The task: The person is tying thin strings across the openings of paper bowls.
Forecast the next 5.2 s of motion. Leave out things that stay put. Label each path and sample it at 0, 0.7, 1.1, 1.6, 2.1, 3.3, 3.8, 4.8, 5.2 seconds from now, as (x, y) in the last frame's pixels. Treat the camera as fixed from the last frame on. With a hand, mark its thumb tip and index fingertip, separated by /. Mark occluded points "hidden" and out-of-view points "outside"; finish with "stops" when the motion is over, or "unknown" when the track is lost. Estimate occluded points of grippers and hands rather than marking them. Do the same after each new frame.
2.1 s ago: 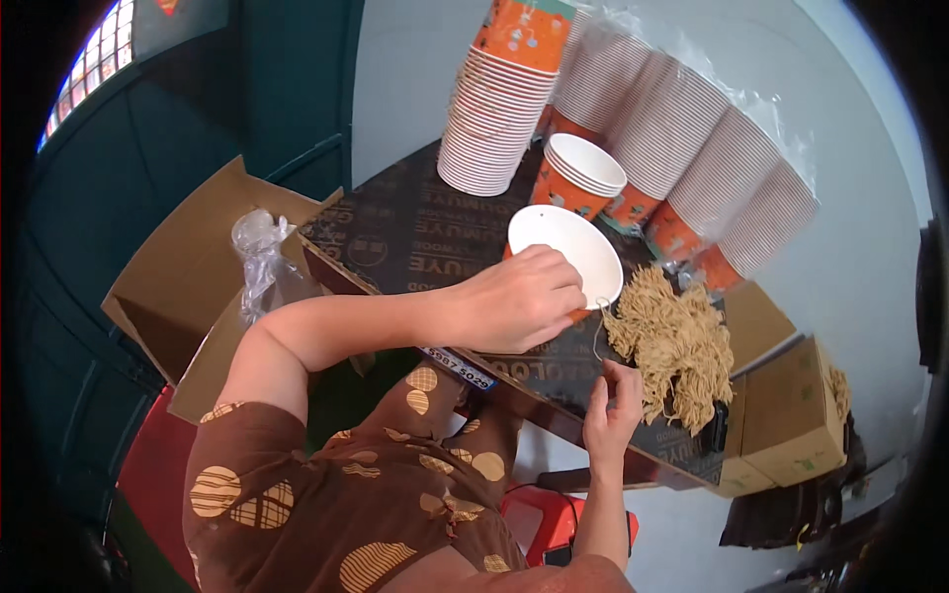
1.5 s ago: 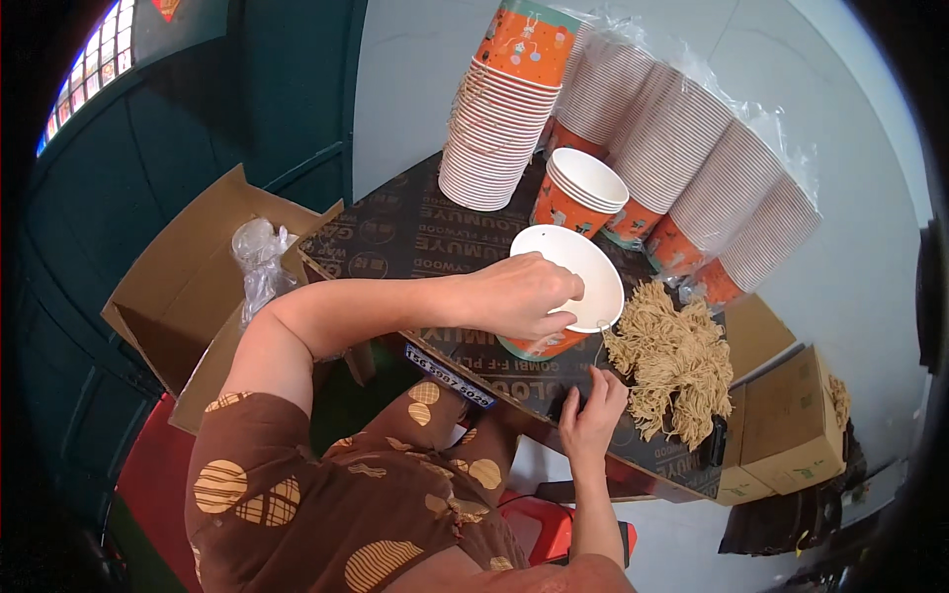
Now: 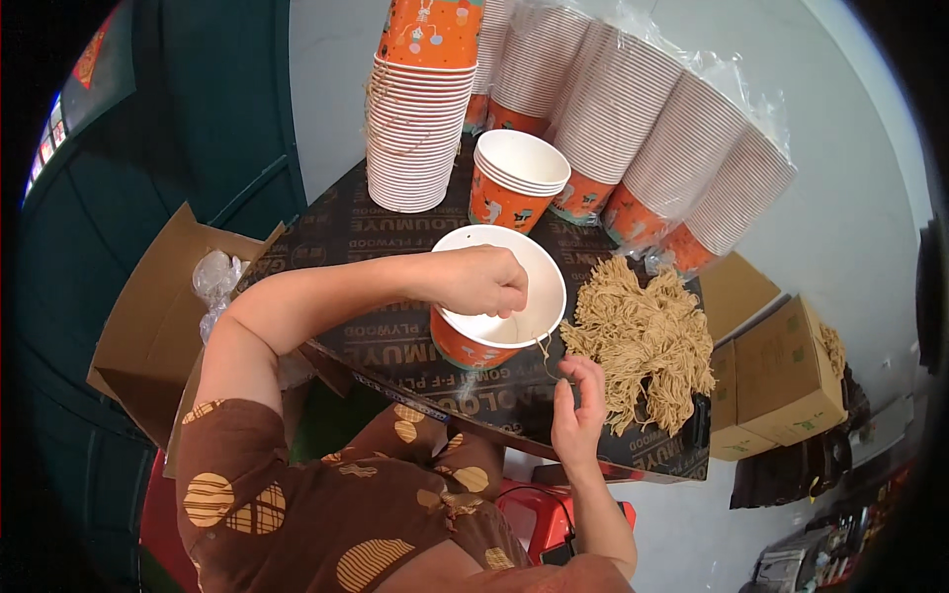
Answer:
orange paper bowl with white inside: (497, 295) (492, 297) (494, 295) (494, 295) (471, 278) (479, 295) stops
thin tan string: (544, 353) (547, 341) (552, 333) (549, 343) (543, 329) (547, 332) (545, 331) (538, 332) (537, 331)
left hand: (515, 300)/(512, 311) (536, 336)/(529, 335) (534, 325)/(530, 328) (536, 329)/(532, 329) (518, 303)/(517, 303) (528, 321)/(525, 321) (531, 326)/(533, 325) stops
right hand: (559, 386)/(563, 367) (573, 341)/(566, 343) (587, 324)/(588, 305) (546, 360)/(549, 352) (544, 361)/(544, 363) (554, 339)/(549, 341) (546, 330)/(545, 333) (543, 330)/(538, 333) (545, 329)/(537, 334)

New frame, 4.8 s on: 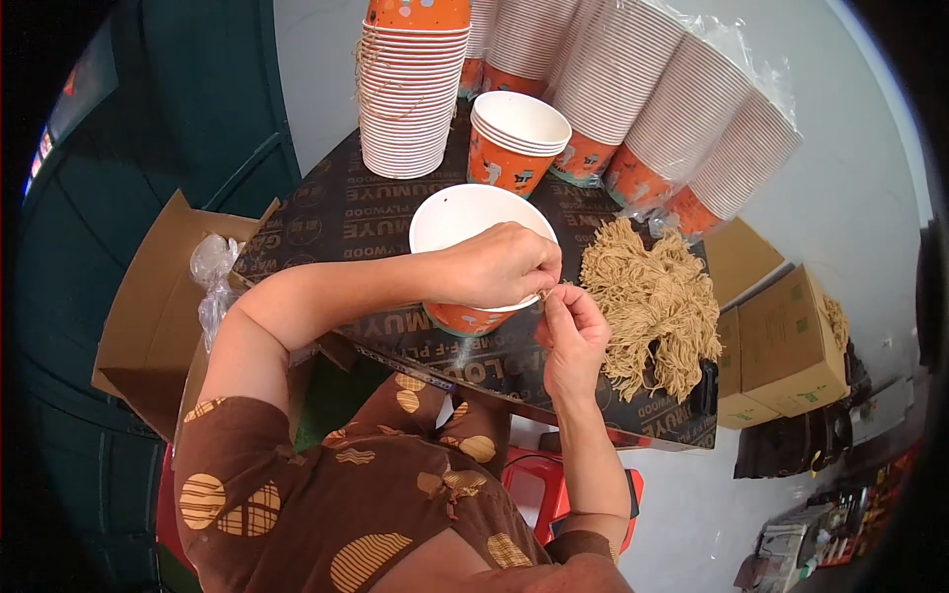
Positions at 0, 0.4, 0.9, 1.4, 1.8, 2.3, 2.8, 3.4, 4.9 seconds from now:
orange paper bowl with white inside: (482, 258) (482, 258) (482, 259) (482, 260) (482, 263) (476, 261) (483, 250) (496, 271) (505, 273)
thin tan string: (544, 295) (544, 293) (546, 295) (548, 309) (547, 318) (545, 320) (598, 302) (546, 313) (530, 288)
left hand: (543, 285)/(540, 282) (537, 289)/(541, 282) (534, 288)/(535, 285) (524, 291)/(524, 292) (518, 293)/(516, 293) (469, 195)/(482, 198) (410, 226)/(416, 230) (515, 338)/(502, 324) (326, 406)/(564, 444)
right hand: (550, 292)/(545, 296) (552, 291)/(544, 296) (555, 290)/(546, 297) (558, 321)/(559, 313) (557, 330)/(558, 326) (551, 355)/(555, 338) (646, 410)/(636, 413) (580, 464)/(586, 453) (587, 378)/(588, 360)

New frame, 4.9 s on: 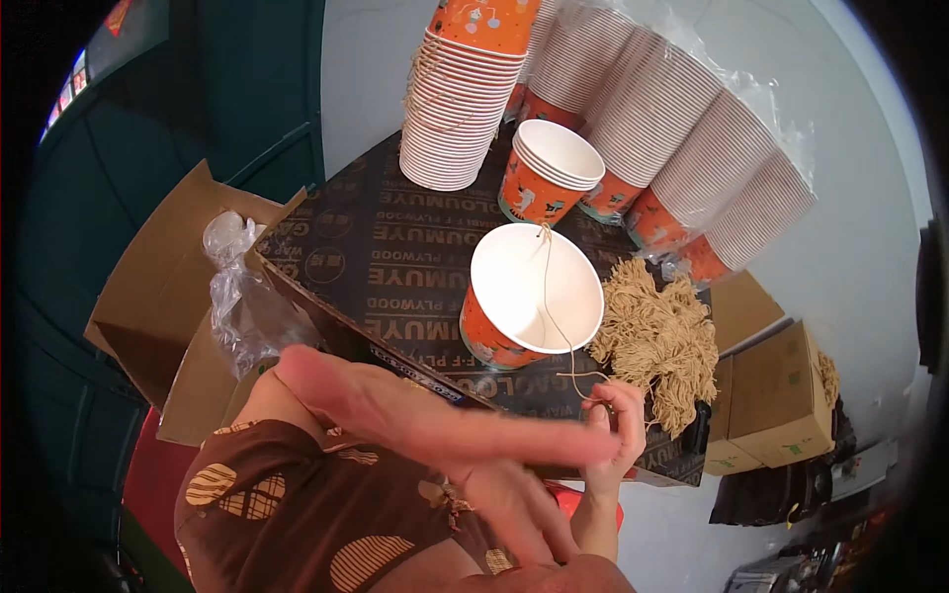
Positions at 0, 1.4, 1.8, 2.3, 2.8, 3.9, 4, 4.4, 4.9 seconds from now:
thin tan string: (552, 314) (560, 331) (563, 333) (565, 332) (589, 328) (584, 306) stops
left hand: (471, 397)/(580, 462) (531, 411)/(530, 381) (515, 401)/(509, 397) (513, 387)/(512, 381) (486, 336)/(496, 325) (518, 299)/(520, 295) (526, 301)/(529, 298) (523, 340)/(535, 334) (532, 338)/(526, 335)
right hand: (594, 406)/(598, 388) (577, 428)/(577, 398) (578, 416)/(581, 417) (533, 409)/(530, 407) (677, 385)/(672, 379) (543, 377)/(550, 372) (544, 373)/(551, 369) (544, 364)/(551, 359) (545, 361)/(552, 355)

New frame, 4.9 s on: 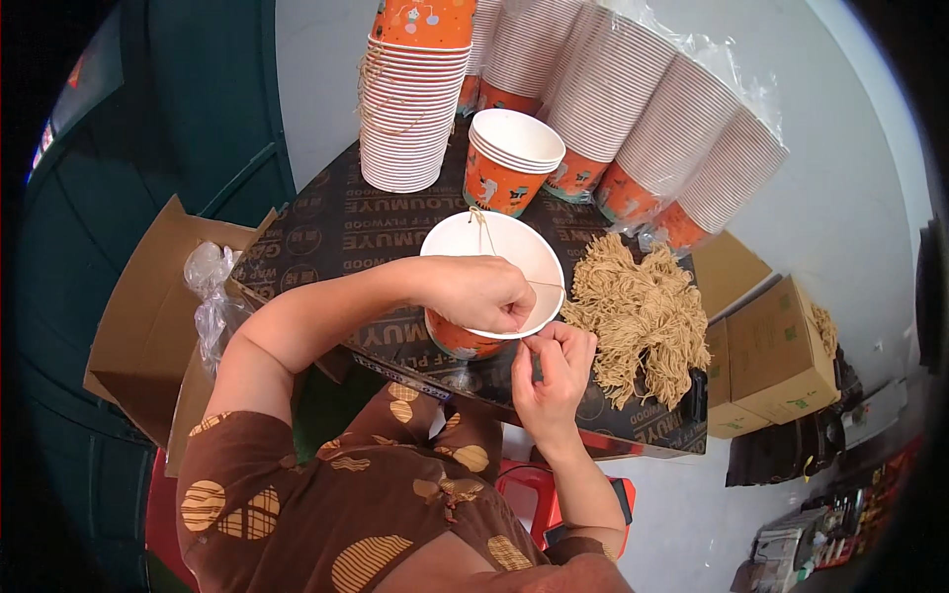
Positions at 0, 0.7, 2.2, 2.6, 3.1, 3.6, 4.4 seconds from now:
thin tan string: (553, 285) (549, 293) (547, 317) (549, 310) (547, 320) (548, 317) (546, 327)
left hand: (508, 327)/(502, 324) (513, 316)/(505, 317) (535, 332)/(540, 328) (543, 332)/(540, 330) (540, 333)/(539, 321) stops
right hand: (524, 348)/(530, 342) (550, 337)/(556, 330) (559, 327)/(567, 318) (561, 299)/(564, 283) (560, 332)/(565, 320) (552, 326)/(559, 320) (552, 339)/(559, 333)

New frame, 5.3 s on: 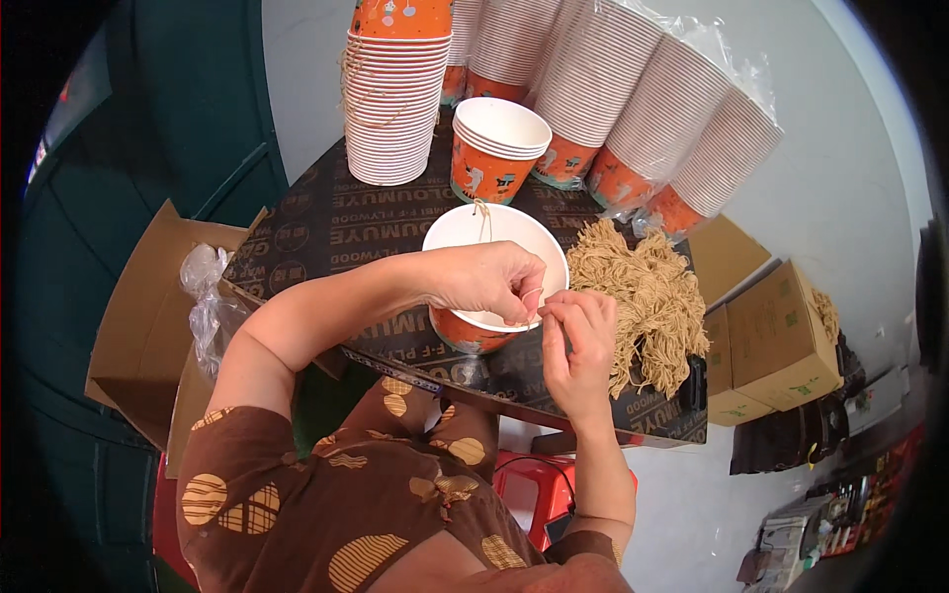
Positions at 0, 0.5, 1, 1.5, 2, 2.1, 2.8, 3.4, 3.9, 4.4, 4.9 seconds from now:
thin tan string: (534, 311) (491, 252) (492, 256) (531, 311) (530, 314) (531, 314) (529, 314) (526, 317) (493, 242) (488, 288) (505, 283)
left hand: (520, 328)/(524, 314) (525, 322)/(523, 311) (519, 326)/(522, 315) (522, 317)/(516, 305) (528, 303)/(524, 297) (530, 301)/(524, 296) (525, 295)/(516, 293) (517, 288)/(507, 288) (502, 307)/(503, 306) (463, 329)/(455, 329) (468, 348)/(466, 346)
right hand: (549, 319)/(548, 314) (542, 319)/(539, 311) (535, 323)/(534, 315) (541, 324)/(545, 319) (538, 336)/(542, 329) (539, 338)/(544, 330) (543, 346)/(548, 336) (536, 346)/(541, 338) (509, 346)/(510, 338) (498, 339)/(502, 335) (498, 337)/(504, 335)

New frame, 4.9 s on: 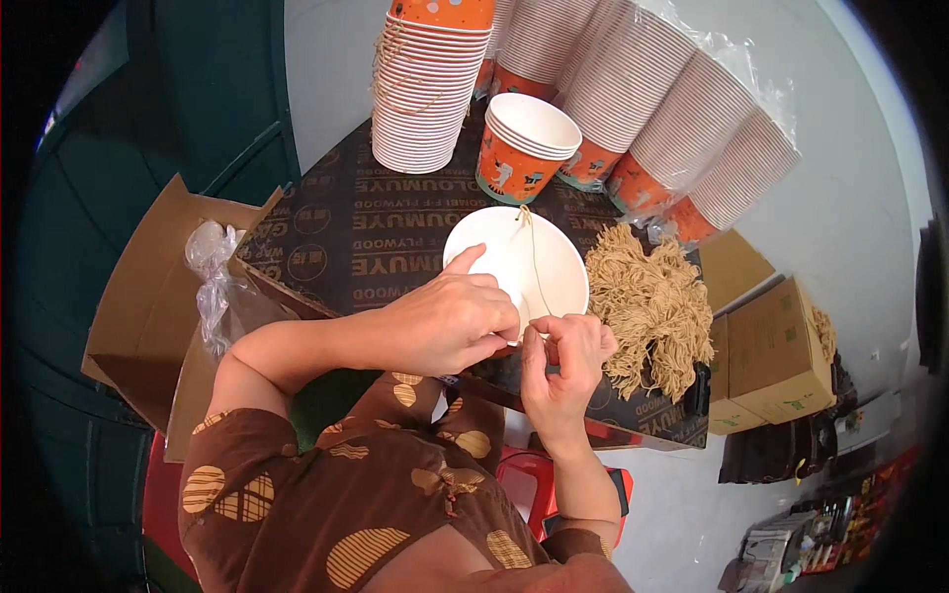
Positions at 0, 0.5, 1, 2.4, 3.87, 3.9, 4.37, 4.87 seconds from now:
thin tan string: (538, 282) (543, 281) (542, 281) (543, 283) (540, 285) (540, 285) (558, 296) (554, 303)
left hand: (498, 343)/(497, 341) (499, 339)/(503, 337) (508, 335)/(502, 332) (500, 342)/(505, 339) (511, 336)/(508, 331) (511, 338)/(507, 331) (511, 332)/(505, 332) (513, 327)/(500, 333)
right hand: (527, 334)/(535, 332) (525, 336)/(535, 332) (524, 336)/(535, 333) (526, 346)/(533, 343) (523, 341)/(529, 340) (524, 341)/(529, 340) (549, 345)/(560, 346) (555, 374)/(564, 375)

